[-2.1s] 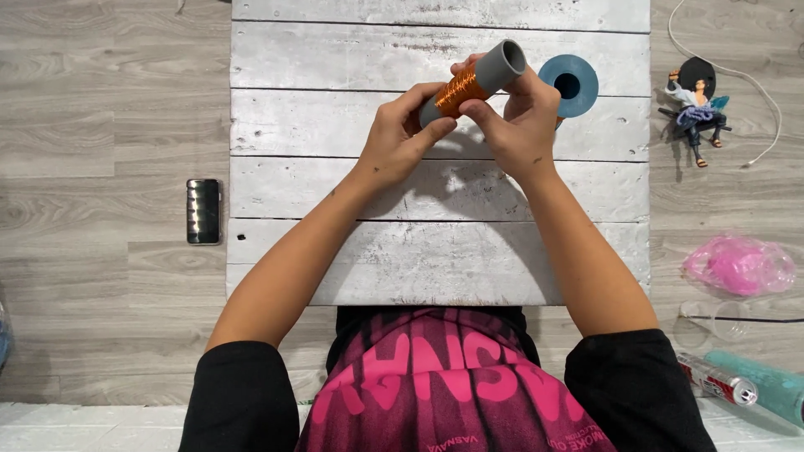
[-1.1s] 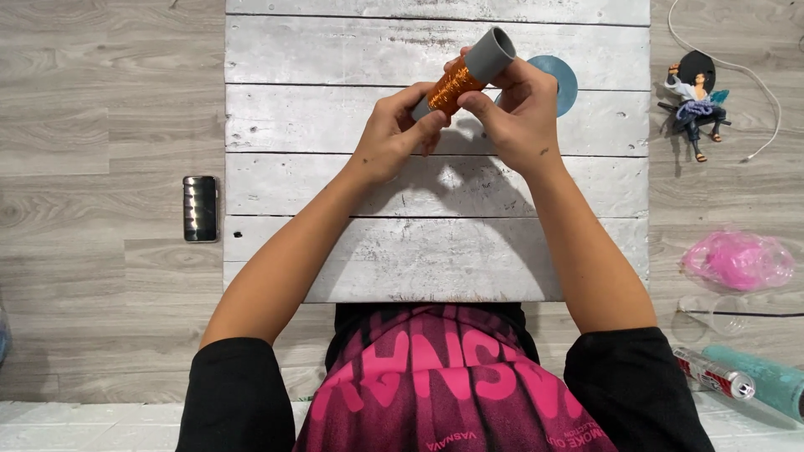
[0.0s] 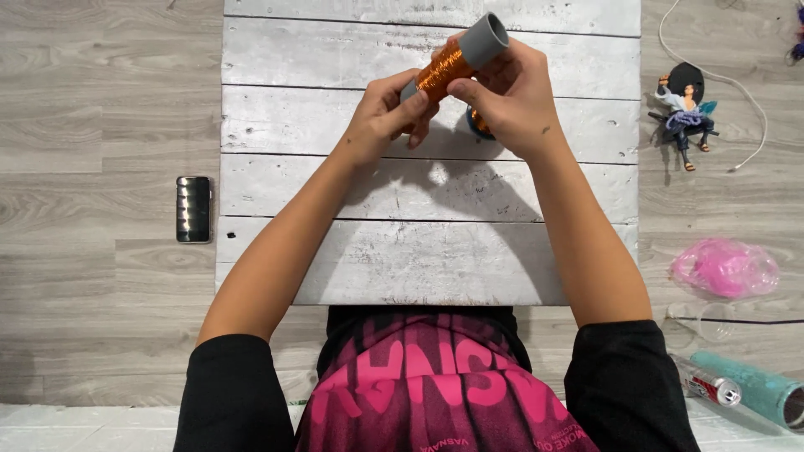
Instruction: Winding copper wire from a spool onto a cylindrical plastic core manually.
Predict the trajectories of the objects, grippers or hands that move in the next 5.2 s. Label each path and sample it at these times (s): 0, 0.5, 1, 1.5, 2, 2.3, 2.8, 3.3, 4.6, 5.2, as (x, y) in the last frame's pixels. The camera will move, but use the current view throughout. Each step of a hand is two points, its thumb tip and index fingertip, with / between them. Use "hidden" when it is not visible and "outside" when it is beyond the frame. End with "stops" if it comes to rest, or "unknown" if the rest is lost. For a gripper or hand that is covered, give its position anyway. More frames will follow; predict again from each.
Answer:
gray plastic tube wound with copper wire: (451, 62) (438, 38) (440, 42) (435, 34) (428, 31) (431, 39) (436, 36) (436, 44) (412, 50) (392, 46)
left hand: (431, 94)/(442, 99) (443, 87)/(430, 67) (414, 62)/(439, 100) (436, 77)/(420, 53) (404, 55)/(403, 39) (387, 43)/(416, 51) (427, 79)/(409, 49) (397, 49)/(423, 82) (379, 47)/(387, 89) (393, 51)/(390, 68)
right hand: (446, 84)/(449, 49) (427, 47)/(424, 33) (436, 50)/(431, 32) (431, 40)/(422, 27) (426, 57)/(426, 27) (419, 66)/(438, 37) (421, 55)/(425, 35) (422, 64)/(423, 40) (424, 67)/(429, 35) (421, 46)/(432, 44)

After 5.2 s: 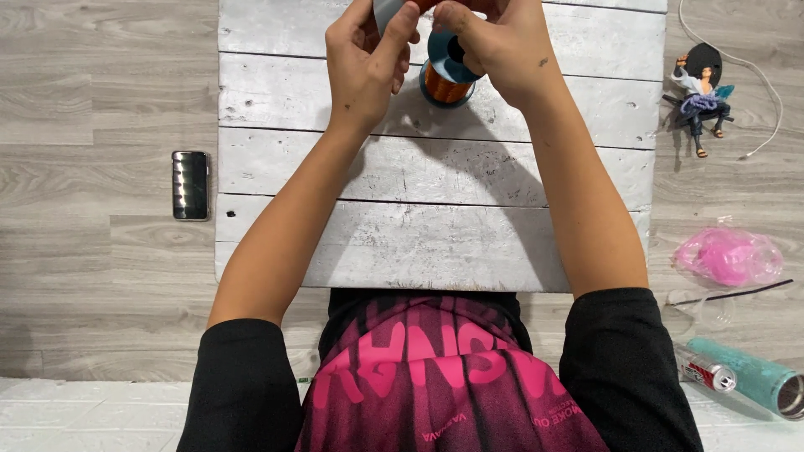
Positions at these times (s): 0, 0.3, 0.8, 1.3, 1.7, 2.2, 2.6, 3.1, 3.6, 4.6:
gray plastic tube wound with copper wire: (408, 6) (432, 12) (424, 9) (425, 12) (419, 10) (424, 13) (423, 13) (427, 16) (424, 16) (420, 21)
left hand: (412, 11)/(406, 31) (397, 4)/(416, 52) (431, 35)/(411, 4) outside/(397, 46) (433, 32)/outside (399, 3)/(423, 43) (430, 23)/(427, 22) (400, 7)/(428, 63) (432, 26)/(417, 16) (431, 24)/(424, 18)
right hand: (440, 7)/(452, 6) (429, 24)/(438, 21) (441, 5)/(464, 23) (423, 20)/(433, 28) outside/(453, 16) outside/(475, 24) outside/(485, 19) outside/(516, 20) (458, 3)/(500, 28) (467, 10)/(495, 47)

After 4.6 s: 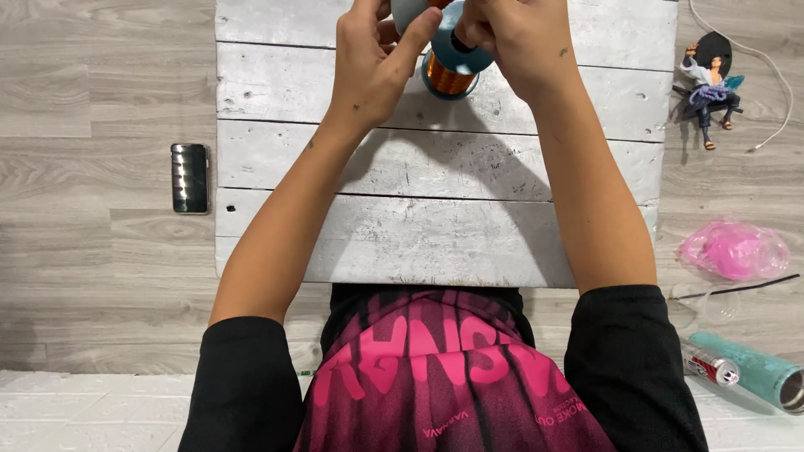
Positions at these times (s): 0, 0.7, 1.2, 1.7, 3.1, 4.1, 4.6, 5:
gray plastic tube wound with copper wire: (421, 6) (407, 10) (413, 18) (429, 11) (441, 20) (409, 29) (425, 27) (444, 26)
left hand: (432, 10)/(426, 3) (434, 12)/(424, 8) outside/(417, 39) (433, 14)/(428, 34) (440, 11)/(438, 18) (441, 18)/(429, 50) (464, 45)/(433, 31) (417, 14)/(444, 58)
right hand: outside/(500, 34) outside/(490, 22) outside/(505, 24) outside/(501, 33) (484, 19)/(514, 35) (487, 2)/(533, 28) (491, 6)/(540, 25) outside/(530, 27)

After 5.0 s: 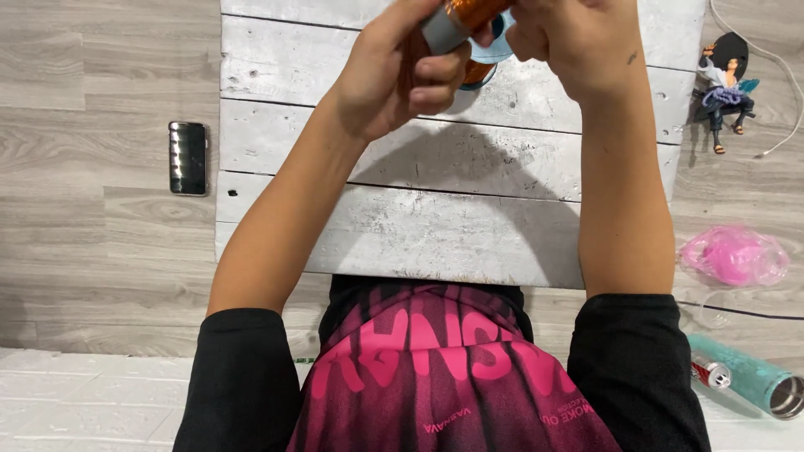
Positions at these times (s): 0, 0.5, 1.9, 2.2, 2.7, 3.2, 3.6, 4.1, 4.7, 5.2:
gray plastic tube wound with copper wire: (472, 11) outside (465, 1) (465, 10) outside outside outside (461, 15) (454, 3) (439, 6)
left hand: outside/(471, 46) (486, 24)/outside (485, 22)/outside outside/(472, 43) (479, 16)/outside outside outside/(468, 40) outside/(489, 46) outside/(476, 27) outside/(466, 43)
right hand: outside/(562, 17) outside/(559, 4) outside/(535, 17) (496, 9)/(534, 29) outside/(552, 3) outside/(542, 7) outside/(525, 4) (488, 20)/(486, 6) outside/(529, 9) outside

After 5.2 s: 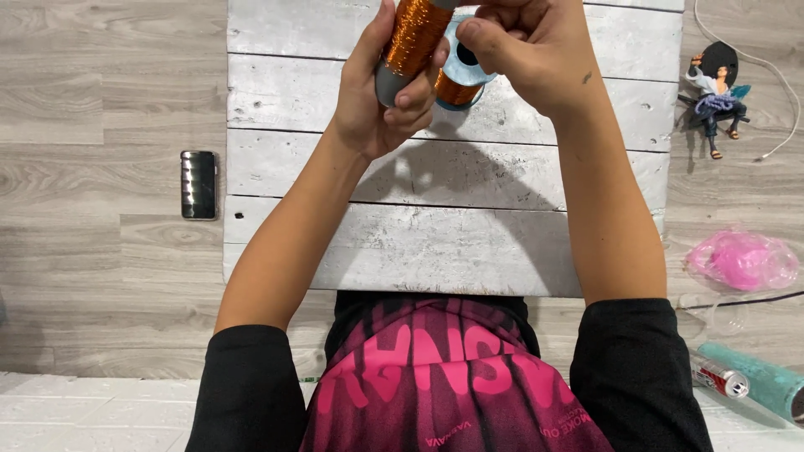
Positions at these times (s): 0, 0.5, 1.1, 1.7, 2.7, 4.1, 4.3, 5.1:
gray plastic tube wound with copper wire: (416, 36) (407, 40) (437, 58) (429, 117) (351, 4) (364, 74) (329, 25) (341, 46)
blue spool of copper wire: (464, 69) (464, 69) (464, 69) (464, 69) (464, 69) (464, 69) (464, 69) (460, 53)
left hand: (389, 6)/(442, 68) (384, 6)/(429, 75) (412, 27)/(483, 58) (395, 58)/(401, 81) (293, 25)/(293, 28) (350, 37)/(328, 65) (305, 18)/(282, 37) (354, 86)/(295, 47)
right hand: (467, 25)/(465, 17) (458, 29)/(455, 19) (468, 35)/(430, 20) (424, 102)/(433, 114) (386, 84)/(373, 94) (419, 49)/(393, 50) (400, 57)/(394, 69) (382, 79)/(384, 84)

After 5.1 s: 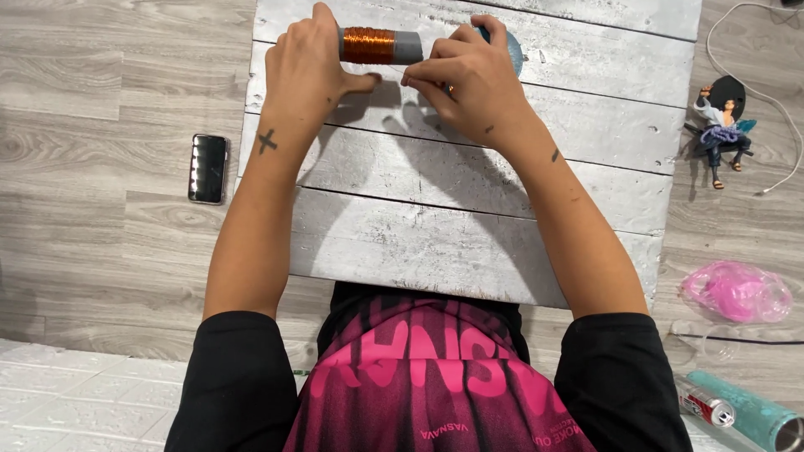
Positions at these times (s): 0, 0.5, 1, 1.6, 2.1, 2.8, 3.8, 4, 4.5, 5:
gray plastic tube wound with copper wire: (371, 45) (385, 46) (394, 64) (393, 78) (391, 86) (385, 12) (392, 23) (406, 40) (411, 84) (419, 116)
blue spool of copper wire: (492, 58) (485, 60) (485, 58) (462, 79) (464, 87) (466, 80) (460, 100) (462, 105) (464, 109) (476, 113)
left hand: (379, 85)/(327, 42) (399, 53)/(357, 47) (405, 82)/(392, 55) (404, 98)/(400, 64) (406, 108)/(404, 71) (393, 14)/outside (410, 29)/(371, 30) (417, 52)/(404, 15) (415, 108)/(417, 38) (426, 141)/(433, 78)
right hand: (409, 80)/(410, 85) (410, 73)/(411, 82) (423, 65)/(422, 71) (431, 60)/(428, 69) (432, 82)/(441, 70) (445, 74)/outside (442, 107)/(441, 96) (446, 107)/(443, 107) (444, 114)/(444, 110) (483, 129)/(477, 60)

